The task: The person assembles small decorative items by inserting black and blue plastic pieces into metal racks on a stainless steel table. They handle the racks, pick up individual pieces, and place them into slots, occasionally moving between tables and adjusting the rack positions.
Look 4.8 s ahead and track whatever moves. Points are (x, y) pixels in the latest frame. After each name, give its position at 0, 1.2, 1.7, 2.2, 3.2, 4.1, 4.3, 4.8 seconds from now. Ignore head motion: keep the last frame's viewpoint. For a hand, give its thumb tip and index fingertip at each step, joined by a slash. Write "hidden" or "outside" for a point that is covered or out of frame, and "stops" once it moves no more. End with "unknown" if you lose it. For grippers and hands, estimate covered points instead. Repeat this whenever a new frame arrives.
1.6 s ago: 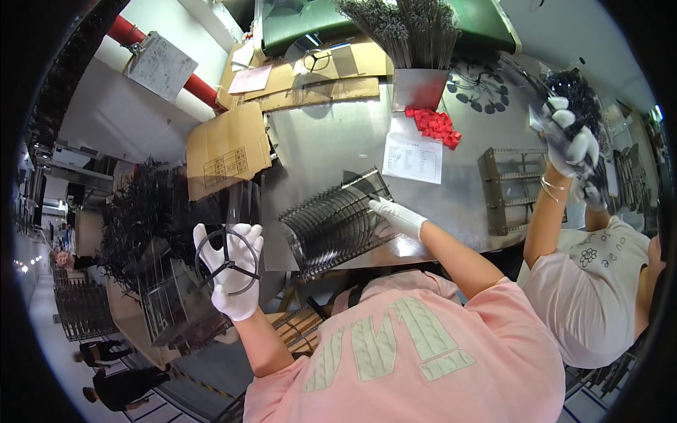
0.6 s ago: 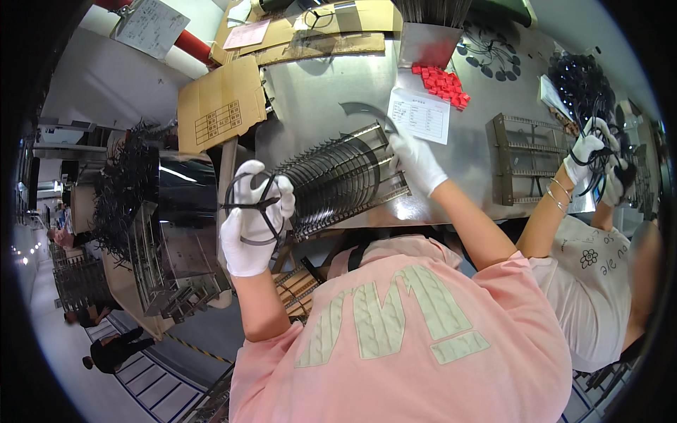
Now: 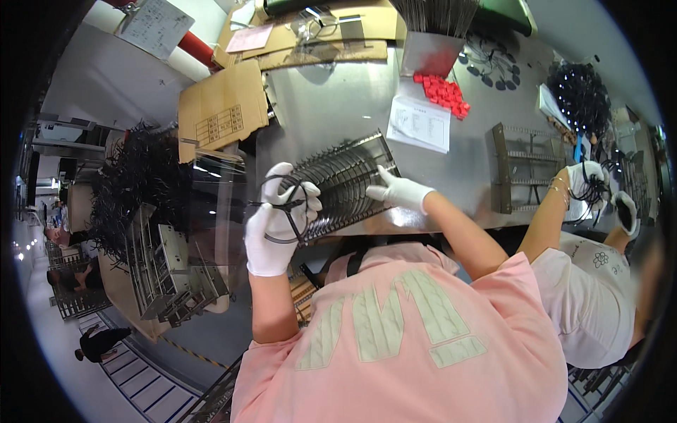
black plastic ring sprue with tinted lenses: (285, 207) (288, 217) (312, 258) hidden hidden hidden hidden hidden
black plastic ring sprue with tinted lenses: (319, 25) (319, 25) (319, 25) (319, 25) (319, 25) (309, 81) (270, 151) (229, 189)
curved tinted lens: hidden hidden (271, 186) (368, 141) hidden hidden hidden hidden
curved tinted lens: hidden hidden hidden hidden hidden hidden (309, 96) (372, 114)
left hand: (259, 203)/(290, 165) (270, 212)/(296, 179) (312, 263)/(358, 246) (343, 162)/(343, 138) (391, 184)/(353, 131) (271, 140)/(286, 117) (224, 177)/(262, 111) (220, 217)/(199, 132)
right hand: (365, 195)/(381, 159) (359, 152)/(340, 138) (310, 182)/(281, 155) (383, 159)/(381, 155) (372, 173)/(391, 136) (366, 152)/(331, 105) (360, 191)/(311, 170) (382, 144)/(385, 109)

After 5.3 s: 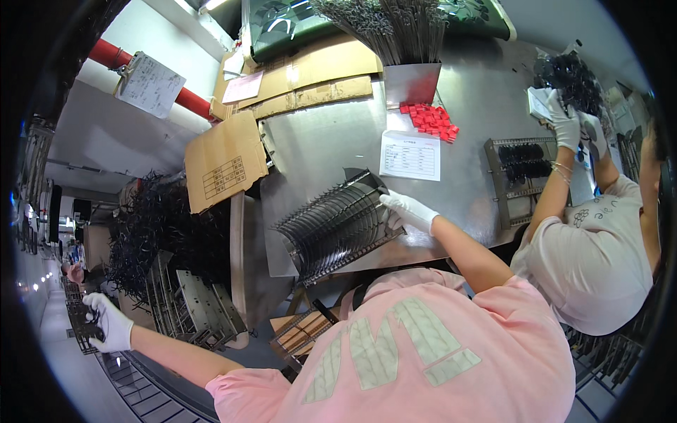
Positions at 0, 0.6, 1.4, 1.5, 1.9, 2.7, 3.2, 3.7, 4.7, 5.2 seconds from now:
slotted metal rack: (338, 227) (338, 227) (338, 227) (338, 227) (338, 227) (338, 227) (339, 227) (345, 214) stops
black plastic ring sprue with tinted lenses: (93, 319) (191, 259) (280, 274) (283, 273) (337, 285) hidden hidden hidden hidden hidden
thin metal rod: hidden hidden hidden hidden hidden hidden hidden hidden (245, 237) (271, 211)
curved tinted lens: hidden hidden (371, 182) (367, 196) hidden hidden hidden hidden hidden hidden
curved tinted lens: hidden hidden hidden hidden (290, 237) (380, 182) hidden hidden hidden hidden
left hand: (90, 340)/(86, 318) (164, 284)/(172, 250) (253, 278)/(286, 234) (255, 276)/(287, 234) (317, 254)/(374, 265) (245, 252)/(248, 248) (290, 243)/(286, 234) (280, 248)/(276, 240) (246, 229)/(240, 220) (262, 210)/(267, 207)
right hand: (379, 199)/(375, 189) (342, 224)/(325, 167) (385, 196)/(382, 191) (378, 208)/(375, 198) (350, 233)/(315, 189) (390, 201)/(386, 193) (377, 201)/(377, 157) (379, 30)/(384, 21) (249, 292)/(241, 259) (324, 209)/(296, 196)

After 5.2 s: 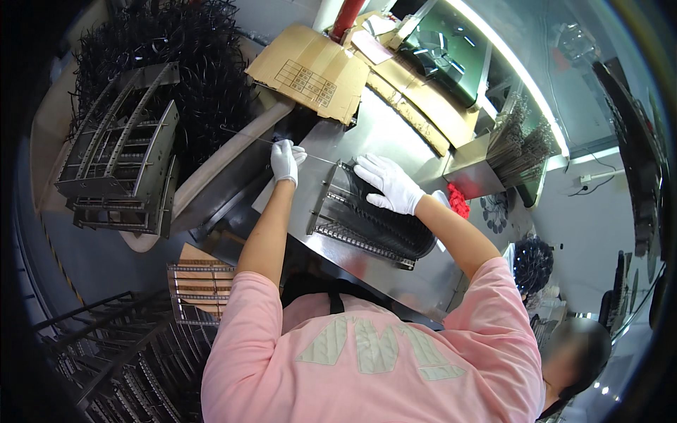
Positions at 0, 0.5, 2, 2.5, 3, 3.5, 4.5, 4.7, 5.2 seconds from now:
thin metal rod: hidden hidden hidden (521, 157) (419, 180) (249, 193) (287, 203) (280, 210) (279, 204)
left hand: (286, 140)/(290, 142) (294, 146)/(300, 150) (317, 174)/(314, 157) (296, 164)/(295, 150) (349, 181)/(335, 147) (254, 188)/(259, 189) (276, 184)/(286, 190) (267, 190)/(272, 194) (262, 191)/(252, 201)
right hand: (368, 198)/(358, 166) (369, 200)/(357, 169) (447, 178)/(448, 175) (528, 147)/(531, 150) (474, 175)/(468, 162) (355, 239)/(351, 204) (353, 230)/(349, 197) (390, 232)/(393, 200) (398, 245)/(397, 218)

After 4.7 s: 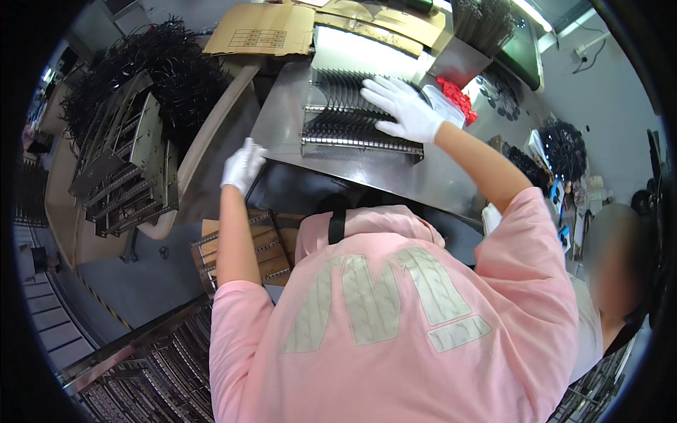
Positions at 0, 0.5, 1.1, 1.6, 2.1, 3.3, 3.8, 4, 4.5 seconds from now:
thin metal rod: (277, 154) (275, 149) (281, 153) (286, 155) (292, 145) (299, 147) (297, 153) (295, 151) (306, 154)
left hand: (257, 139)/(266, 144) (254, 143)/(249, 156) (265, 141)/(266, 155) (268, 142)/(272, 151) (273, 137)/(274, 146) (279, 144)/(273, 145) (284, 140)/(282, 151) (282, 137)/(276, 144) (291, 146)/(289, 150)
right hand: (378, 125)/(365, 91) (398, 141)/(383, 112) (400, 139)/(384, 109) (400, 139)/(384, 110) (401, 140)/(384, 112) (404, 138)/(386, 111) (397, 138)/(381, 110) (395, 138)/(378, 110) (391, 139)/(375, 111)

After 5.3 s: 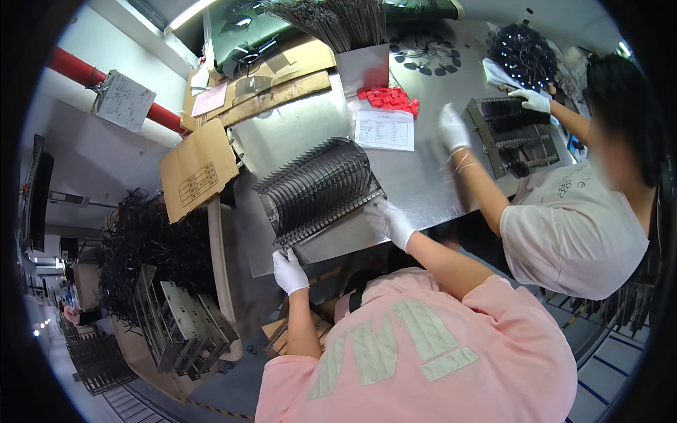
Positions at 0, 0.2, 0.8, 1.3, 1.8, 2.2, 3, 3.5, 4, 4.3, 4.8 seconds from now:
slotted metal rack: (320, 195) (320, 195) (318, 188) (315, 200) (311, 201) (311, 201) (306, 197) (142, 119) hidden hidden hidden
slotted metal rack: hidden hidden hidden hidden hidden hidden hidden hidden hidden outside (312, 129)
small red clip: hidden hidden hidden hidden hidden hidden (323, 189) (144, 54) hidden hidden hidden
left hand: (290, 249)/(283, 256) (289, 251)/(283, 257) (288, 260)/(285, 267) (293, 271)/(294, 280) (273, 270)/(290, 280) (314, 262)/(302, 256) (313, 255)/(307, 245) (141, 215)/(94, 190) unknown
right hand: (379, 203)/(371, 200) (377, 196)/(369, 194) (342, 208)/(335, 191) (280, 214)/(289, 200) (390, 112)/(390, 114) (348, 158)/(347, 158) (296, 167)/(303, 153) unknown

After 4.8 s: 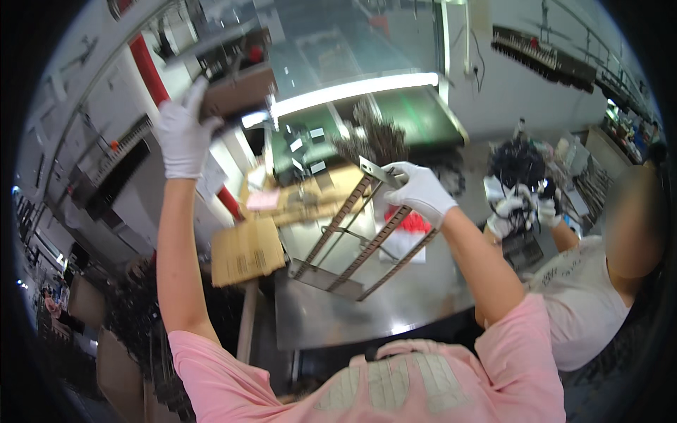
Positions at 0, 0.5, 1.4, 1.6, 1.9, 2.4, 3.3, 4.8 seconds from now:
slotted metal rack: (360, 233) (350, 312) (351, 297) stops
black plastic ring sprue with tinted lenses: (301, 199) (301, 199) (301, 199) (304, 195) (309, 205) (268, 303) (262, 359) (276, 362)
left hand: (211, 118)/(202, 83) (357, 289)/(349, 272) (345, 309)/(331, 297) (331, 320)/(323, 306) (329, 299)/(323, 284) (305, 301)/(269, 270) (257, 360)/(243, 335) (252, 356)/(269, 335)
right hand: (388, 199)/(383, 176) (378, 288)/(379, 289) (316, 210)/(310, 185) (309, 207)/(306, 179) (324, 227)/(322, 206) (334, 294)/(328, 277) (330, 309)/(333, 303) (335, 297)/(332, 298)

